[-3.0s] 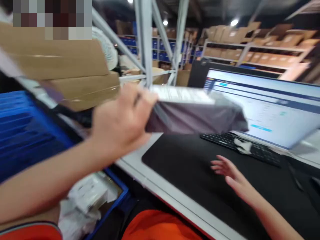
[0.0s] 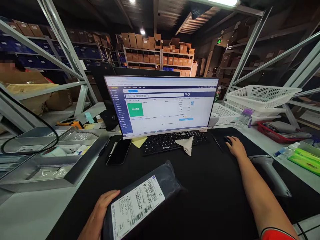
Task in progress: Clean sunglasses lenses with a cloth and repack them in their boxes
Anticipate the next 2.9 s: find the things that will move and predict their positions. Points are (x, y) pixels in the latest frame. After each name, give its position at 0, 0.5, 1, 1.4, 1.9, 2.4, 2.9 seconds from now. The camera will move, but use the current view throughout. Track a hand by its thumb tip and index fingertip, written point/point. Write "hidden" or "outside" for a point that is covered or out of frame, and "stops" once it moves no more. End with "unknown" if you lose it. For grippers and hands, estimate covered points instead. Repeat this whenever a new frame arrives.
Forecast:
dark gray plastic mailer package: hidden (143, 201) (143, 202) (145, 199) (143, 200) (149, 209) (147, 214)
gray handheld barcode scanner: (270, 172) (270, 172) (270, 172) (270, 172) (270, 172) (267, 173) outside
right hand: (227, 142)/(227, 137) (227, 142)/(228, 136) (226, 141)/(227, 137) (226, 141)/(229, 136) (252, 155)/(256, 148) (252, 161)/(261, 171) outside/(209, 238)

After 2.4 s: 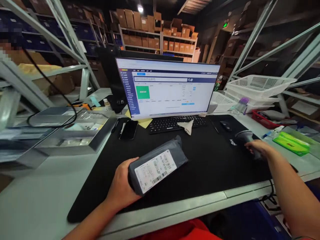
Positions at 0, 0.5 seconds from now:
gray handheld barcode scanner: (249, 141) (205, 174)
right hand: (240, 138)/(246, 145) (206, 187)/(201, 179)

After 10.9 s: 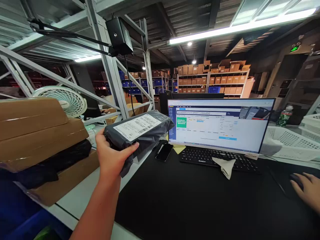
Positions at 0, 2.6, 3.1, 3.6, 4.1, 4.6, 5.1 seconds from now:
dark gray plastic mailer package: (139, 132) hidden hidden (167, 198) (169, 198) (166, 200) (167, 208)
black utility knife: (278, 182) (278, 182) (246, 188) (205, 195) (150, 204) (195, 192) (219, 200)

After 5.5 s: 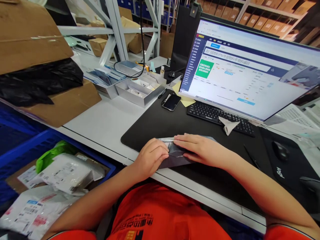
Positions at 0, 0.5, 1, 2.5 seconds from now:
dark gray plastic mailer package: (179, 152) (177, 150) (173, 148) (186, 158)
left hand: (167, 152)/(168, 156) (167, 147)/(168, 151) (168, 156)/(167, 160) (164, 146)/(161, 151)
right hand: (184, 154)/(172, 143) (177, 152)/(164, 138) (179, 169)/(181, 151) (210, 167)/(212, 168)

